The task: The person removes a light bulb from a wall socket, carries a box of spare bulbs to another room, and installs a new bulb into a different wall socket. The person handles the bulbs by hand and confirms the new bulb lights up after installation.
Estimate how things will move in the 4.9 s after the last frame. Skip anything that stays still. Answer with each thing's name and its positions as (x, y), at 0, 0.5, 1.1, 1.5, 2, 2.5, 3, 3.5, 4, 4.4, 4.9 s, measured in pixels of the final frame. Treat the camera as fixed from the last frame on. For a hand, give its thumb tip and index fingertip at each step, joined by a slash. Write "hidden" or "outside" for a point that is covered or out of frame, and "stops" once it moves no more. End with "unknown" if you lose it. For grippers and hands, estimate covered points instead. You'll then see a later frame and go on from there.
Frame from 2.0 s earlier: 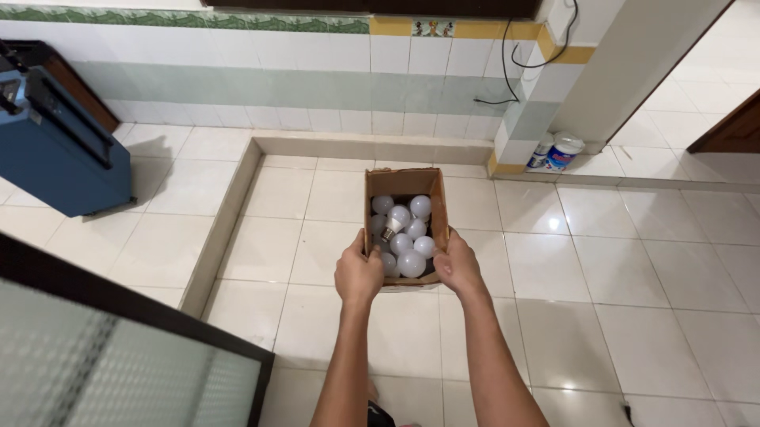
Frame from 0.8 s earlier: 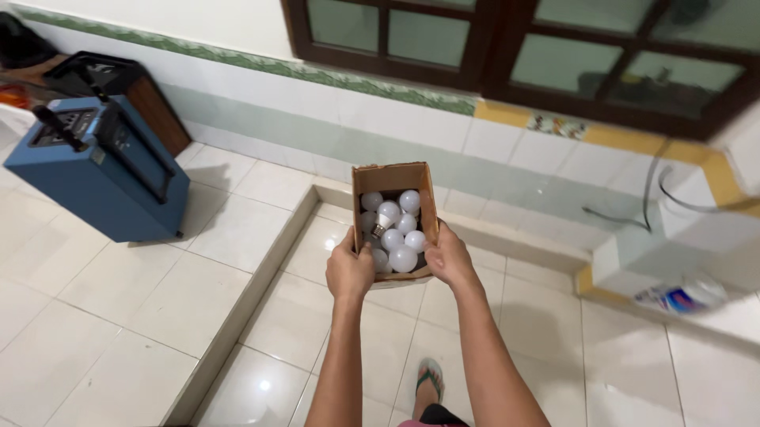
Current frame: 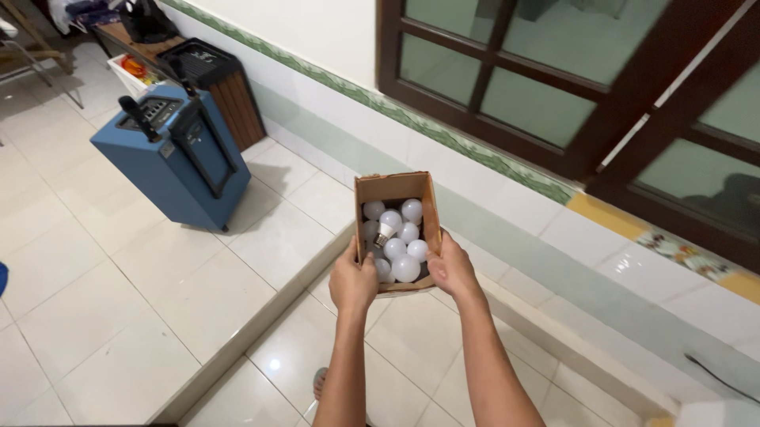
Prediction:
cardboard box of light bulbs: (397, 232) (296, 170) (174, 163) (108, 143) (33, 103) outside outside outside outside outside outside
left hand: (370, 253)/(355, 233) (269, 189)/(257, 173) (153, 190)/(135, 181) (91, 169)/(68, 164) (22, 125)/outside outside outside outside outside outside outside
right hand: (429, 251)/(435, 227) (327, 186)/(334, 167) (212, 169)/(211, 152) (148, 143)/(143, 129) (74, 102)/(65, 85) outside outside outside outside outside outside

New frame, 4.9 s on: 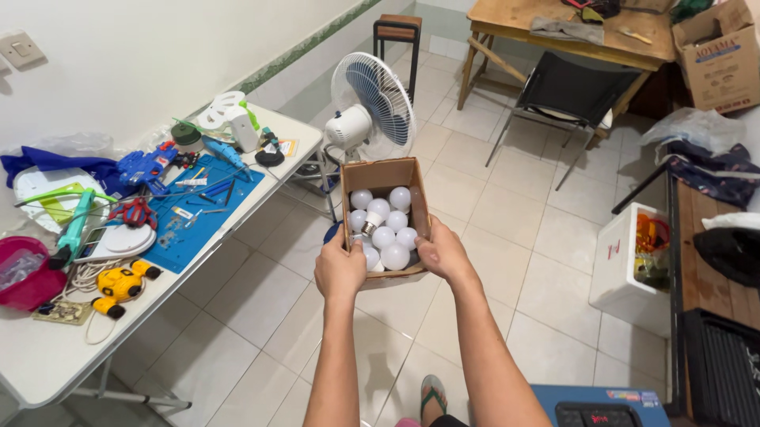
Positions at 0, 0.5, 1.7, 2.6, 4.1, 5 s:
cardboard box of light bulbs: (384, 219) (417, 186) (375, 180) (246, 193) (223, 169) (234, 186)
left hand: (359, 245)/(346, 222) (407, 198)/(392, 178) (366, 186)/(348, 172) (201, 208)/(183, 195) (191, 156)/(175, 153) (197, 179)/(185, 173)
right hand: (420, 240)/(421, 220) (462, 196)/(460, 179) (418, 179)/(414, 162) (258, 189)/(256, 170) (237, 146)/(243, 141) (239, 161)/(243, 160)

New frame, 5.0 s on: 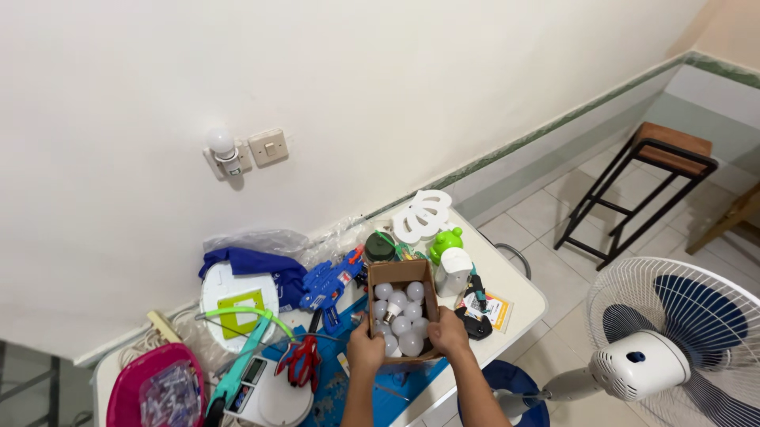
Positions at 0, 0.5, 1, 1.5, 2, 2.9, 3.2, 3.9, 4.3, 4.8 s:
cardboard box of light bulbs: (401, 313) (386, 325) (372, 320) (367, 289) stops
left hand: (380, 334)/(367, 313) (364, 342)/(357, 319) (343, 305)/(330, 287) (256, 231)/(239, 206) (234, 191)/(212, 163) (236, 177)/(216, 161) (235, 177)/(216, 162) (237, 176)/(214, 152) (240, 176)/(212, 149) (237, 177)/(218, 151)
right hand: (437, 326)/(438, 317) (423, 341)/(426, 323) (382, 293)/(398, 273) (270, 219)/(280, 186) (246, 184)/(245, 144) (248, 175)/(246, 137) stops

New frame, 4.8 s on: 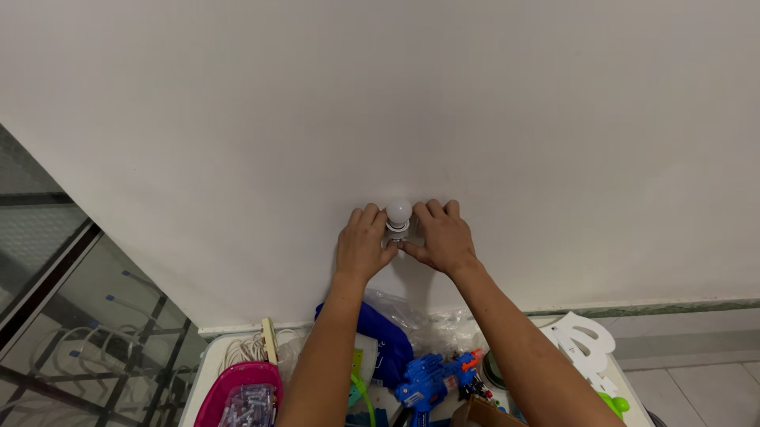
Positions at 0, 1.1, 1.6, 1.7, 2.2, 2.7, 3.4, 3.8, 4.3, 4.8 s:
left hand: (393, 245)/(387, 215) (406, 235)/(385, 222) stops
right hand: (402, 249)/(417, 212) (388, 204)/(413, 202) (379, 212)/(409, 208) (379, 209)/(406, 206) (384, 213)/(399, 206) (394, 215)/(396, 198) (383, 211)/(404, 202) (383, 209)/(399, 200) (398, 211)/(396, 193) (381, 210)/(400, 201)

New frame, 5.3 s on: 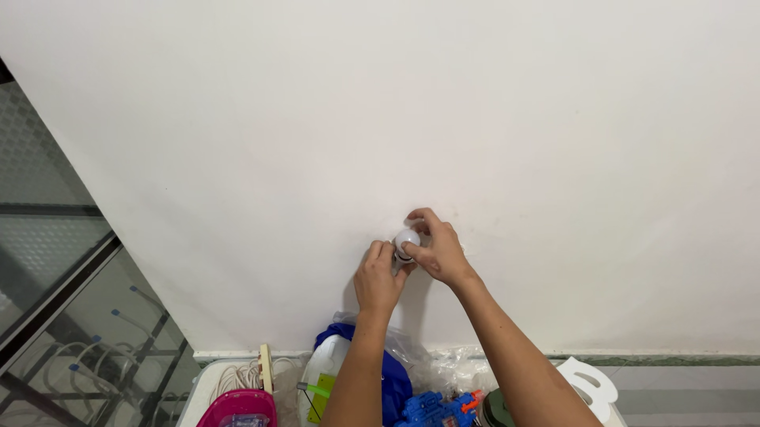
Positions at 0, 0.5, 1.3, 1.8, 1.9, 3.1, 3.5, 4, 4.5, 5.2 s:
right hand: (405, 244)/(412, 221) (396, 243)/(411, 235) (406, 246)/(412, 232) (393, 244)/(410, 235) stops

